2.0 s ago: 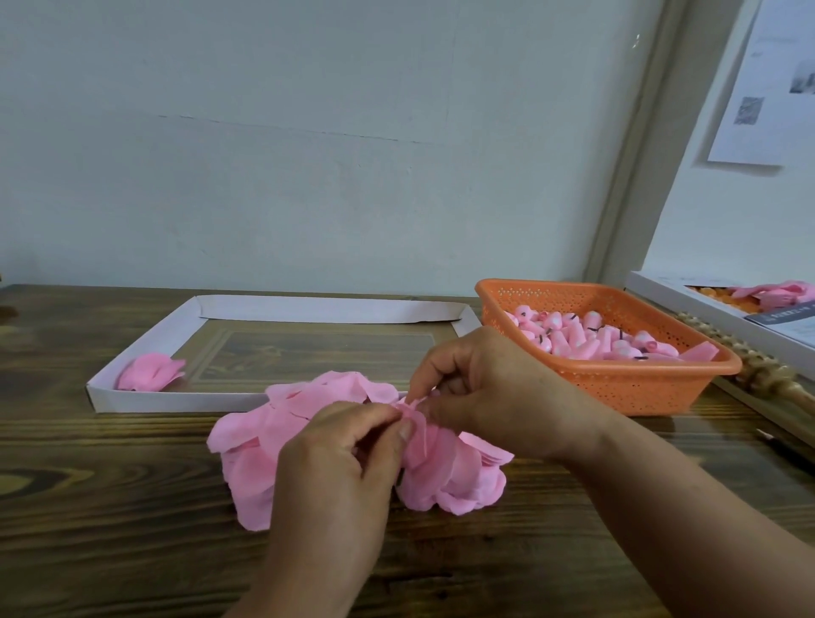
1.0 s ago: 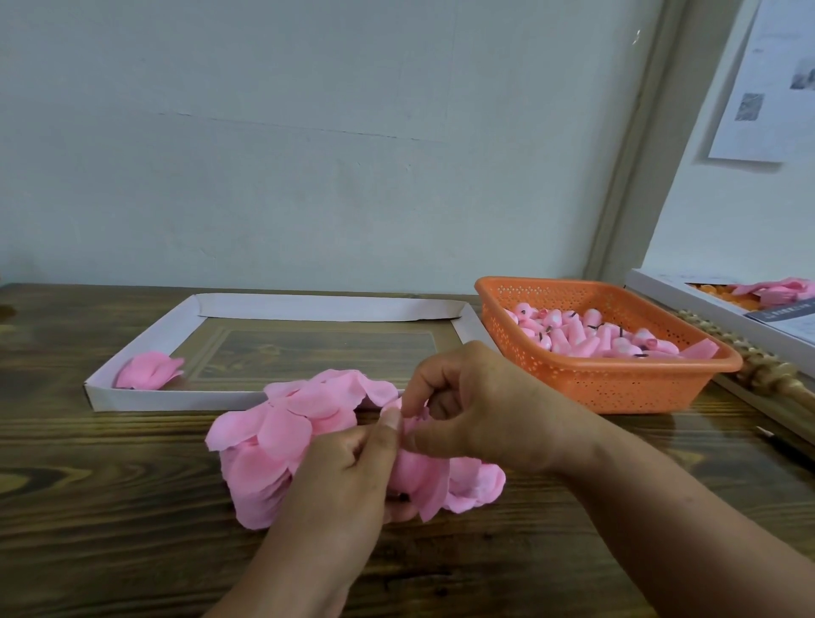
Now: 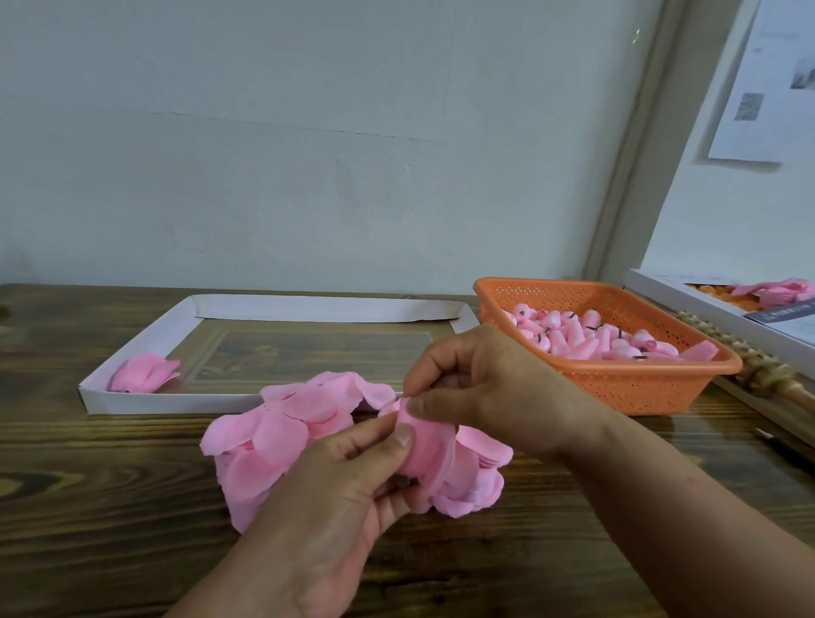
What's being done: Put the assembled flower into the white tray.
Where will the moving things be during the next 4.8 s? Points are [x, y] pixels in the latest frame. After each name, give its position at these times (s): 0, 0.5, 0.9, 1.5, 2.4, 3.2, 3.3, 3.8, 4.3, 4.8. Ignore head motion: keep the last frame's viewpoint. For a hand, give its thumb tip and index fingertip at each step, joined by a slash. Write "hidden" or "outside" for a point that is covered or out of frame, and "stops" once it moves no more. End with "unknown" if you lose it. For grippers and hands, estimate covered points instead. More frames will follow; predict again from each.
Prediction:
pink fabric rose: [422, 442] [411, 422] [424, 419] [424, 412] [436, 419] [424, 429] [424, 433] [431, 514] [417, 407] [411, 425]
left hand: [419, 438]/[443, 422] [408, 428]/[443, 420] [424, 433]/[456, 420] [437, 388]/[453, 398] [465, 457]/[467, 394] [460, 447]/[449, 398] [460, 461]/[452, 411] [478, 559]/[486, 555] [475, 370]/[495, 425] [521, 455]/[500, 431]
right hand: [407, 403]/[409, 406] [466, 462]/[412, 416] [415, 442]/[405, 426] [411, 412]/[421, 408] [455, 421]/[448, 427] [411, 420]/[414, 379] [424, 415]/[420, 416] [433, 460]/[428, 474] [435, 459]/[460, 411] [386, 500]/[417, 432]

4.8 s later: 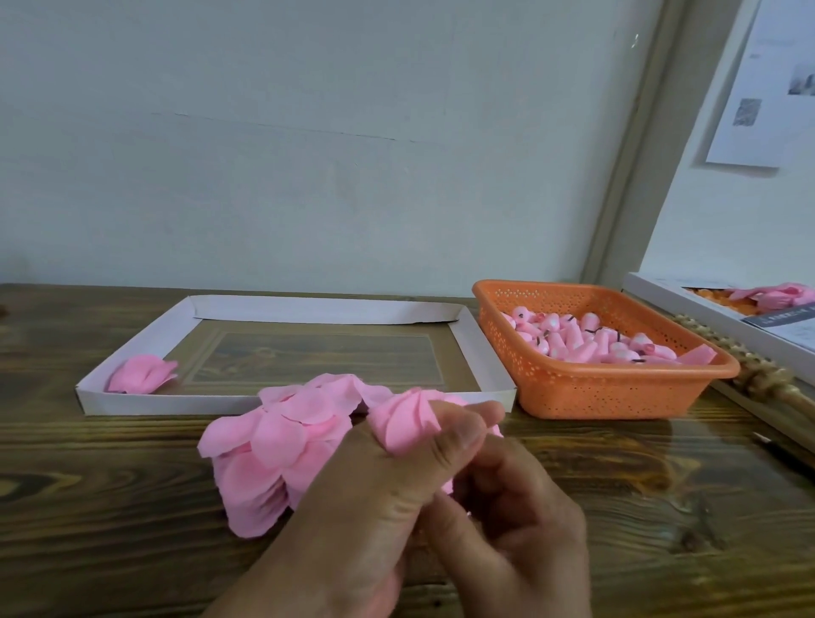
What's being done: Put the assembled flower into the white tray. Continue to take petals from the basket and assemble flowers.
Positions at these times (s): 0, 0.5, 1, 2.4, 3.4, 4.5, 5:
pink fabric rose: [410, 428] [414, 427] [425, 453] hidden hidden hidden hidden
left hand: [520, 459]/[499, 434] [511, 427]/[506, 412] [505, 435]/[533, 504] [175, 343]/[183, 350] [195, 372]/[185, 360] [201, 368]/[195, 363] [223, 364]/[196, 361]
right hand: [385, 504]/[416, 436] [384, 512]/[410, 423] [430, 543]/[398, 512] [521, 455]/[522, 435] [552, 370]/[553, 359] [570, 342]/[564, 324] [578, 355]/[576, 341]

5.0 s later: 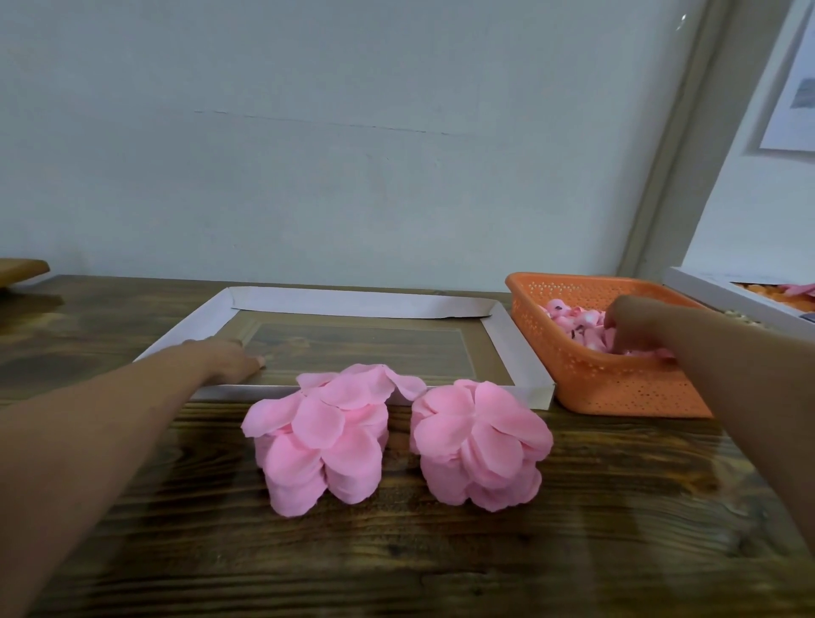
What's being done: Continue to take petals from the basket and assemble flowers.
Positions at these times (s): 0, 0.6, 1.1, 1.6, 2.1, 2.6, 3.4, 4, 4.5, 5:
pink flower bud with stem: hidden [609, 295] [618, 259] [616, 274] [562, 270] [498, 256] [469, 315] [479, 328] [467, 356] [473, 361]
pink five-lobed petal sheet: [383, 378] [383, 378] [383, 378] [375, 369] [368, 319] [402, 360] [434, 366] [444, 369] [440, 386] [447, 382]
left hand: [259, 352]/[234, 349] [264, 361]/[233, 325] [376, 346]/[339, 372] [365, 357]/[360, 360] [358, 305]/[350, 301] [380, 352]/[388, 303] [399, 355]/[424, 297] [434, 363]/[457, 358] [461, 370]/[468, 371] [419, 359]/[430, 359]
right hand: [619, 349]/[615, 336] [610, 294]/[612, 302] [614, 259]/[612, 266] [609, 277]/[607, 284] [557, 267]/[554, 265] [493, 258]/[481, 258] [462, 324]/[455, 321] [470, 337]/[464, 341] [457, 366]/[450, 365] [470, 366]/[456, 360]

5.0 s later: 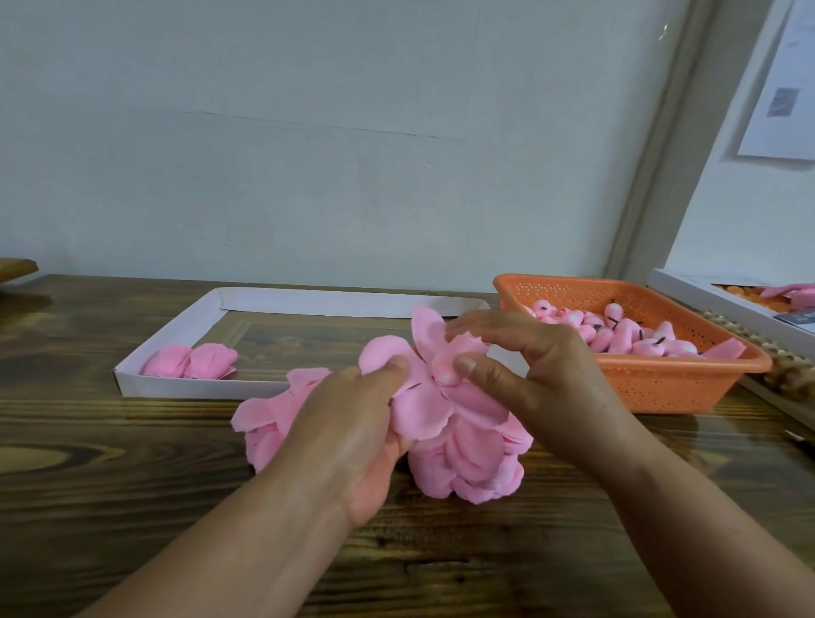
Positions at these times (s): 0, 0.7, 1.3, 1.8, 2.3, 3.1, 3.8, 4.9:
pink flower bud with stem: [457, 359] [449, 378] [446, 390] [432, 397] [459, 422] [446, 428] [454, 446] [445, 451]
pink five-lobed petal sheet: [433, 380] [440, 395] [435, 406] [438, 431] [449, 460] [445, 459] [451, 479] [445, 483]
left hand: [405, 358]/[417, 358] [455, 404]/[451, 381] [450, 406]/[446, 397] [451, 416]/[457, 415] [466, 448]/[468, 441] [467, 443]/[462, 450] [462, 445]/[462, 477] [433, 423]/[449, 457]
right hand: [454, 365]/[440, 359] [444, 376]/[447, 323] [451, 396]/[438, 375] [440, 402]/[450, 390] [451, 380]/[447, 398] [450, 424]/[430, 418] [446, 453]/[441, 427] [439, 454]/[426, 447]

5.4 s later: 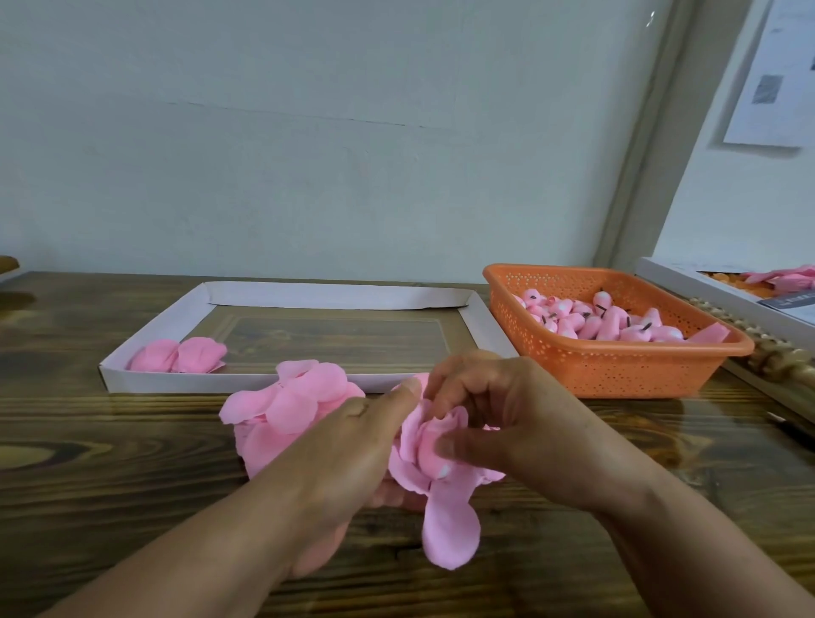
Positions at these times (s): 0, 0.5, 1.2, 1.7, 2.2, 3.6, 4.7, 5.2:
pink flower bud with stem: [439, 443] [440, 434] [432, 436] [433, 400] [426, 399] [423, 388] [425, 406] [427, 408]
pink five-lobed petal sheet: [436, 475] [433, 473] [429, 472] [418, 428] [417, 418] [424, 415] [430, 434] [430, 438]
left hand: [411, 399]/[467, 450] [433, 457]/[444, 469] [445, 443]/[443, 462] [387, 382]/[410, 386] [399, 397]/[433, 402] [432, 403]/[447, 405] [433, 429]/[438, 405] [416, 385]/[427, 389]
right hand: [433, 448]/[428, 436] [431, 445]/[422, 387] [416, 417]/[433, 419] [447, 384]/[450, 390] [434, 385]/[432, 393] [418, 368]/[411, 363] [425, 379]/[426, 386] [420, 391]/[427, 391]

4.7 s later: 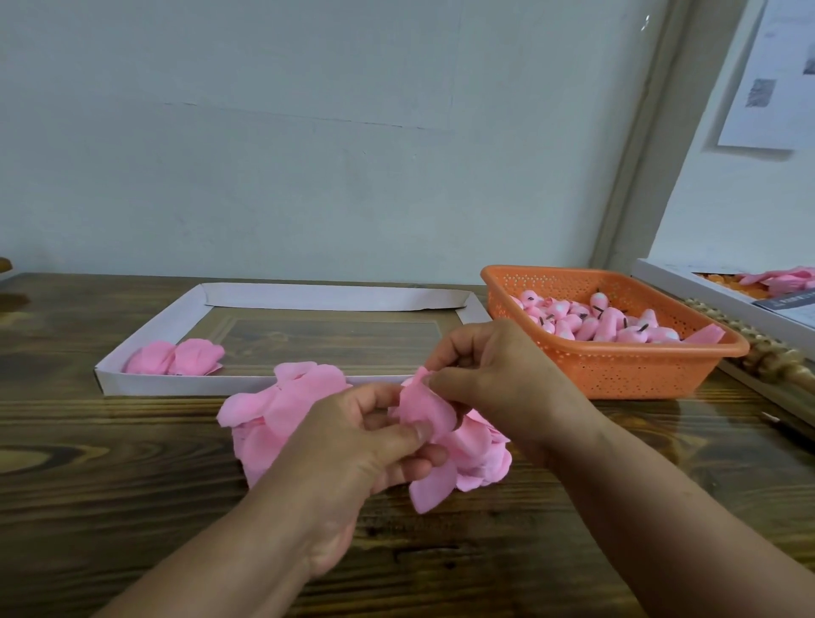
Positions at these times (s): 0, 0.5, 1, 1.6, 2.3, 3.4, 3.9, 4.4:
pink flower bud with stem: [424, 408] [426, 410] [423, 405] [428, 410] [426, 411] [409, 398] [436, 414] [458, 400]
pink five-lobed petal sheet: [429, 436] [428, 441] [427, 436] [428, 446] [428, 447] [420, 438] [457, 418] [471, 400]
left hand: [432, 431]/[436, 407] [414, 387]/[425, 392] [421, 412]/[426, 382] [437, 419]/[455, 407] [440, 420]/[456, 444] [423, 416]/[432, 432] [446, 443]/[445, 438] [436, 456]/[493, 430]
right hand: [424, 381]/[425, 388] [419, 393]/[425, 393] [419, 378]/[425, 391] [421, 392]/[418, 395] [435, 412]/[413, 382] [478, 441]/[443, 406] [448, 446]/[455, 436] [470, 414]/[466, 404]

